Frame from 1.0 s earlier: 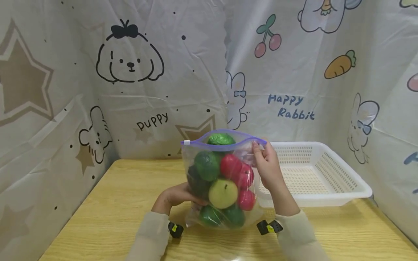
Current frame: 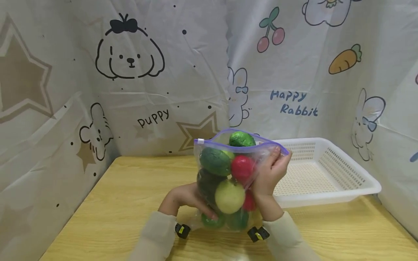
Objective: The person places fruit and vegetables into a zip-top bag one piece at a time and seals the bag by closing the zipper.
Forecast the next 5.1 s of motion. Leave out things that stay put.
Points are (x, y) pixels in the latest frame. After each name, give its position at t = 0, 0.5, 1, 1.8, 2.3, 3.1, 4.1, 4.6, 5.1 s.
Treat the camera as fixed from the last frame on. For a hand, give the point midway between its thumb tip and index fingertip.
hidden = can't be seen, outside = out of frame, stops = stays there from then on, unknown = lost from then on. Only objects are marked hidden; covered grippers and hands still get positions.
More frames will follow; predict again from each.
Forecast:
clear zip-top bag of fruit and vegetables: (231, 181) (227, 175) (228, 177) (221, 176) (221, 177) (221, 179) (227, 190) (232, 192) (234, 191)
left hand: (217, 200) (210, 183) (204, 158) (181, 147) (182, 145) (179, 150) (174, 183) (176, 190) (176, 187)
right hand: (269, 146) (255, 140) (252, 139) (258, 140) (254, 140) (260, 139) (181, 179) (181, 185) (186, 181)

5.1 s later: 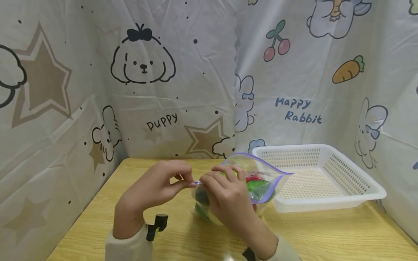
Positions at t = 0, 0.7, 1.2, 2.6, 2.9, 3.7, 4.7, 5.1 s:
clear zip-top bag of fruit and vegetables: (243, 190) (234, 190) (234, 190) (230, 189) (228, 189) (229, 190) (227, 189) (224, 189)
left hand: (188, 185) (185, 181) (185, 178) (184, 171) (198, 166) unknown
right hand: (198, 180) (206, 174) (211, 171) (223, 165) (221, 166) (221, 166) (237, 160) (241, 158)

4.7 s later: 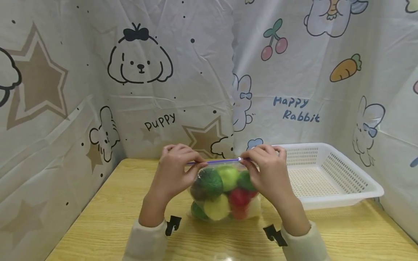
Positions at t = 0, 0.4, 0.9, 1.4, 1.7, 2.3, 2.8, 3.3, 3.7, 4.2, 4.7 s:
clear zip-top bag of fruit and vegetables: (225, 189) (222, 188) (219, 189) (219, 188) (218, 188) (216, 183) (211, 177) (216, 185) stops
white plastic basket: (313, 175) (313, 175) (313, 175) (313, 175) (313, 175) (313, 175) (313, 175) (313, 175) (313, 175) (312, 171) (315, 165)
left hand: (202, 164) (197, 162) (193, 160) (191, 160) (190, 160) (183, 152) (195, 171) (198, 187) stops
right hand: (235, 159) (239, 158) (244, 155) (250, 153) (255, 152) (241, 167) (221, 178) (224, 181) (238, 184) (258, 186) (262, 176)

